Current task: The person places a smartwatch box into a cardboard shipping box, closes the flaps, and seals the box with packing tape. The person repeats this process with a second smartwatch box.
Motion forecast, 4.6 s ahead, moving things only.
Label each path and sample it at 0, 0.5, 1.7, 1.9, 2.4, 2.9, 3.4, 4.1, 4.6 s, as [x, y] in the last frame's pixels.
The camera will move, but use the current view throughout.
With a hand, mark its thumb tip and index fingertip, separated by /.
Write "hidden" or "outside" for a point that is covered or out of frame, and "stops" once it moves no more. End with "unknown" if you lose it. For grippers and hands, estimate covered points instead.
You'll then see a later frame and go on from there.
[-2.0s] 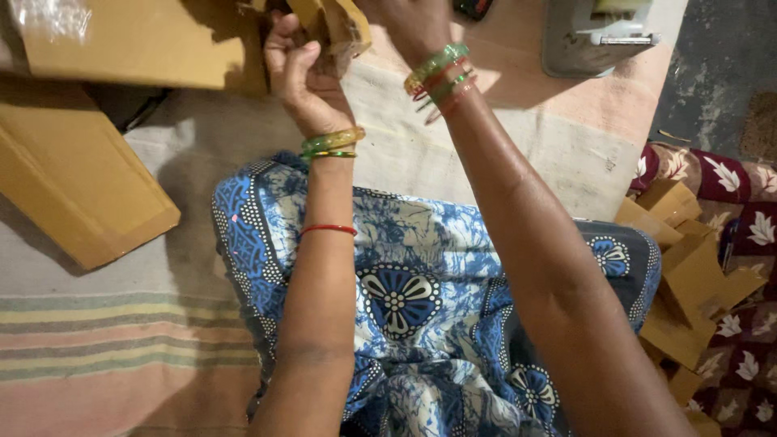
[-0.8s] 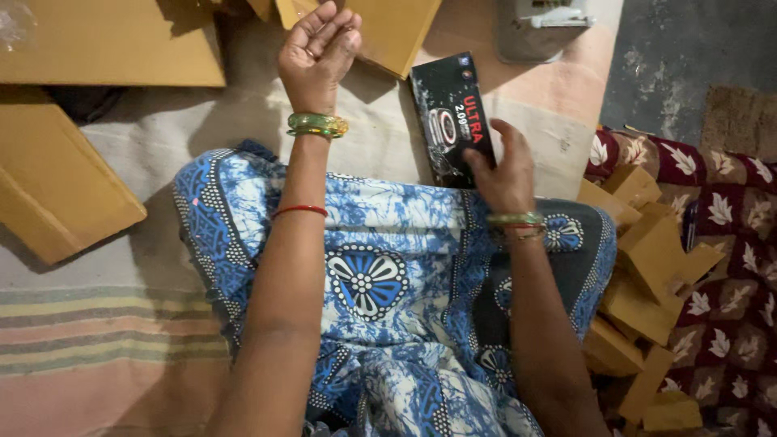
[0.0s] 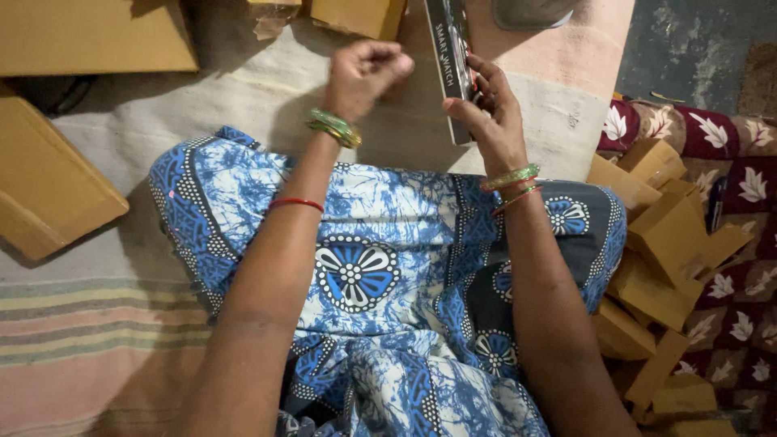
black smartwatch box lid: [452, 61] [432, 66] [476, 61] [434, 101] stops
white plastic box tray: hidden [423, 88] [412, 70] [426, 68] [425, 72] [371, 83] [491, 59] [452, 59] [442, 43]
white paper leaflet: hidden hidden [398, 68] [409, 65] [405, 73] [388, 76] [369, 80] [390, 121] [390, 121]
orange watch strap with holes: hidden hidden [431, 67] [448, 63] [440, 65] [361, 116] [355, 103] [380, 119] [403, 119]
smartwatch body: hidden hidden hidden hidden hidden hidden [333, 31] [400, 35] [461, 59]
left hand: [403, 58]/[401, 54] [414, 65]/[418, 71] [382, 43]/[384, 17] [386, 46]/[388, 18] [359, 24]/[364, 10] [309, 19]/[355, 13] [312, 7]/[339, 25] [354, 27]/outside [395, 46]/[404, 24]
right hand: [449, 107]/[470, 59] [426, 110]/[447, 62] [482, 83]/[515, 50] [487, 76]/[470, 70] [430, 113]/[414, 79] [372, 141]/[392, 78] [509, 65]/[519, 56] [475, 71]/[478, 45] [527, 54]/[462, 43]

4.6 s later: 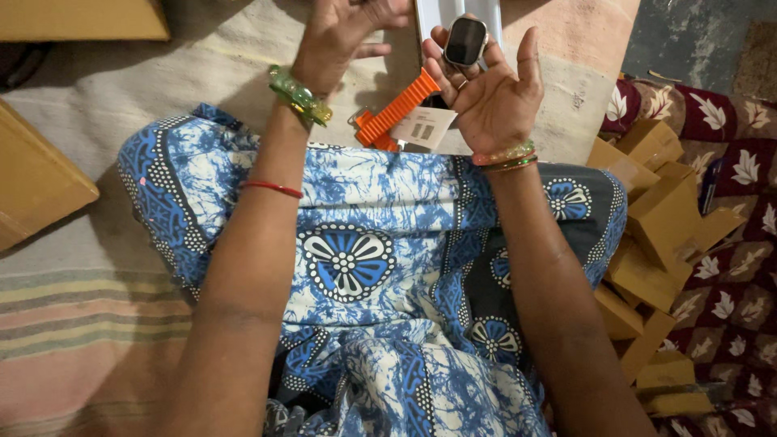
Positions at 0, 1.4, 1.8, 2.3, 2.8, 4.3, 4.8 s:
white paper leaflet: [424, 126] [421, 48] [380, 3] outside outside [369, 9] [339, 1]
orange watch strap with holes: [401, 106] hidden [368, 57] [342, 64] [365, 73] [358, 73] [438, 10]
white charging cable: hidden hidden [392, 45] [368, 7] [395, 19] [416, 14] [416, 14]
left hand: [395, 24]/outside [389, 99]/[395, 80] [386, 80]/[376, 68] [378, 27]/[361, 3] [403, 29]/[393, 21] outside outside
right hand: [537, 38]/[466, 23] outside outside outside [408, 72]/[415, 67] [403, 75]/[407, 63] [489, 27]/[494, 20]

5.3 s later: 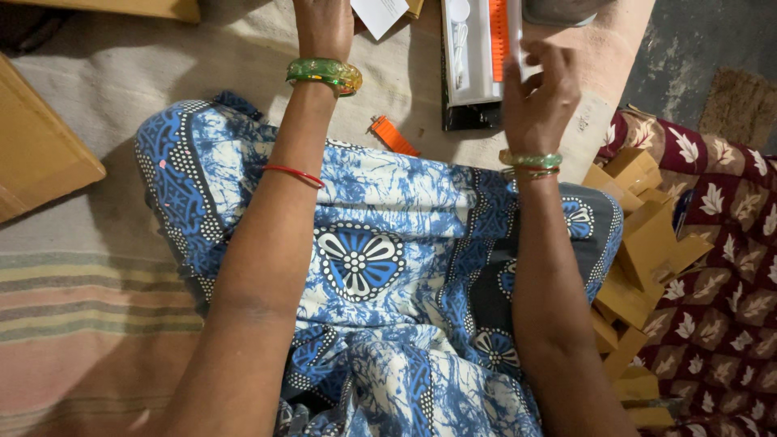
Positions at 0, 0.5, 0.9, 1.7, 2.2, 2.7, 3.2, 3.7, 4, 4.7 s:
white paper leaflet: [375, 15] [378, 16] [380, 20] [385, 23] [382, 20] [382, 21] [386, 22] [425, 46] [447, 48] [467, 49]
orange watch strap with buckle: [393, 136] [398, 129] [472, 53] [509, 22] [496, 29] stops
right hand: [511, 59]/[519, 50] [403, 142]/[413, 129] [478, 74]/[477, 69] [516, 34]/[526, 3] [437, 113]/[432, 114] [420, 120]/[419, 125] [594, 103]/[609, 86] [496, 82]/[492, 79] [456, 80]/[470, 64] [508, 87]/[514, 71]

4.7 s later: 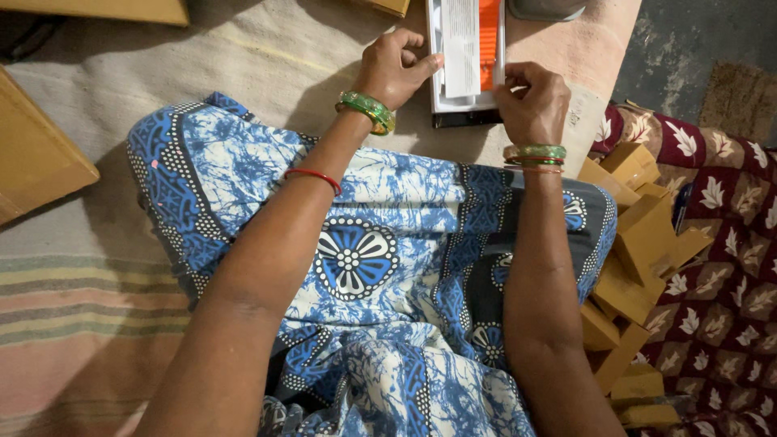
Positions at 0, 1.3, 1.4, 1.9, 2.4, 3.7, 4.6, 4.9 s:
black smartwatch box lid: [466, 118] [505, 57] [518, 57] [475, 59] [422, 61] [485, 55] outside outside
white plastic box tray: [467, 56] [426, 62] [425, 63] [433, 54] [387, 65] hidden hidden hidden
brown cardboard shipping box: [386, 7] hidden hidden hidden hidden hidden outside [486, 65]
white paper leaflet: [460, 46] [417, 47] [417, 48] hidden hidden hidden hidden hidden
orange watch strap with holes: [488, 73] [450, 63] [451, 66] hidden hidden hidden hidden hidden
orange watch strap with buckle: [489, 32] [445, 24] [446, 27] hidden hidden hidden hidden hidden
left hand: [439, 59]/[422, 48] [378, 16]/[380, 12] [380, 22]/[381, 7] [411, 5]/outside outside/[402, 5] [409, 7]/outside outside [419, 73]/[419, 31]
right hand: [501, 84]/[507, 67] [493, 96]/[527, 48] [501, 95]/[528, 42] [440, 119]/[479, 41] [405, 140]/[435, 53] [476, 80]/[466, 80] [635, 93]/[645, 76] [659, 113]/[684, 90]

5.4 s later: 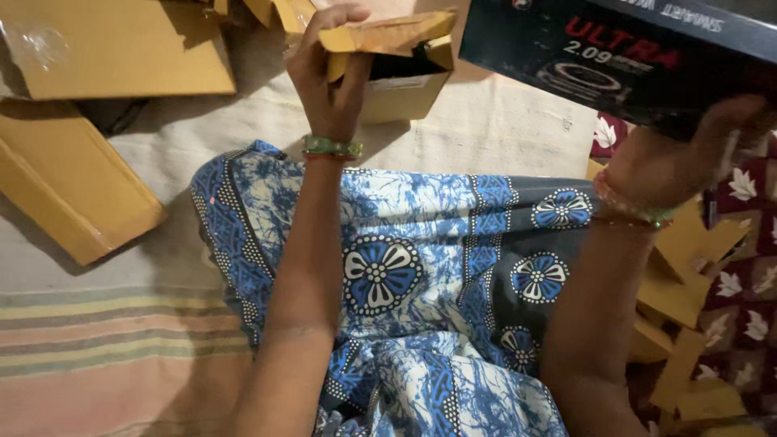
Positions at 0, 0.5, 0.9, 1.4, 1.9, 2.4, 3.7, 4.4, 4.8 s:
black smartwatch box lid: [619, 58] [584, 43] [553, 28] [524, 22] [455, 25] [375, 44] [385, 76] [448, 75] hidden
brown cardboard shipping box: [395, 67] [371, 50] [384, 63] [388, 66] [396, 64] [374, 53] [395, 72] [445, 72] [458, 87]
left hand: [363, 37]/[358, 14] [354, 22]/[312, 3] [360, 18]/[359, 5] outside/[342, 26] outside [307, 16]/[326, 13] [327, 59]/[319, 38] [408, 78]/[403, 40] [406, 91]/[436, 53]
right hand: [723, 119]/[748, 82] [727, 116]/[719, 69] [670, 86]/[662, 89] [645, 50]/[675, 16] [500, 25]/outside [435, 40]/[454, 4] [470, 103]/[470, 103] [519, 85]/[515, 65] [503, 73]/[513, 38]

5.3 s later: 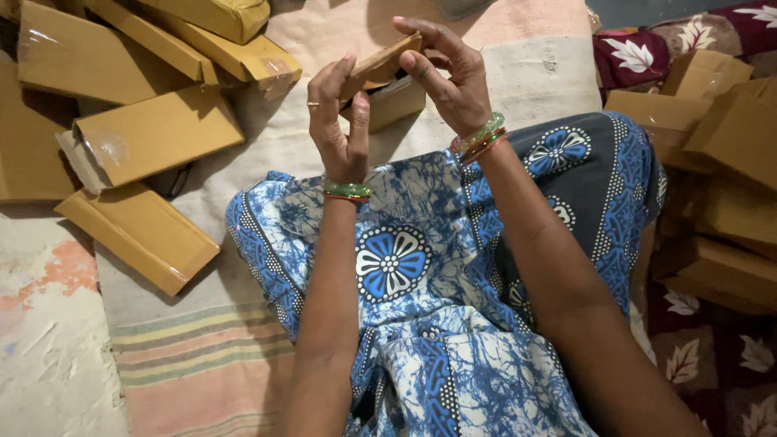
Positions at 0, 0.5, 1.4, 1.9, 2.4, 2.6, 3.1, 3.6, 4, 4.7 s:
brown cardboard shipping box: [382, 85] [379, 85] [377, 81] [387, 82] [386, 81] [384, 82] [380, 85] [379, 71] [362, 70] [372, 69]
left hand: [360, 96]/[350, 61] [358, 100]/[359, 69] [371, 95]/[337, 61] [361, 92]/[359, 74] [368, 94]/[366, 75] [378, 96]/[362, 74] [363, 107]/[347, 75] [366, 76]/[337, 37] [357, 84]/[327, 42] [379, 87]/[350, 64]
right hand: [403, 60]/[400, 24] [401, 65]/[399, 40] [402, 66]/[394, 51] [397, 70]/[390, 57] [402, 73]/[390, 60] [402, 80]/[393, 66] [393, 80]/[388, 64] [391, 58]/[384, 35] [377, 69]/[369, 47] [399, 79]/[374, 60]

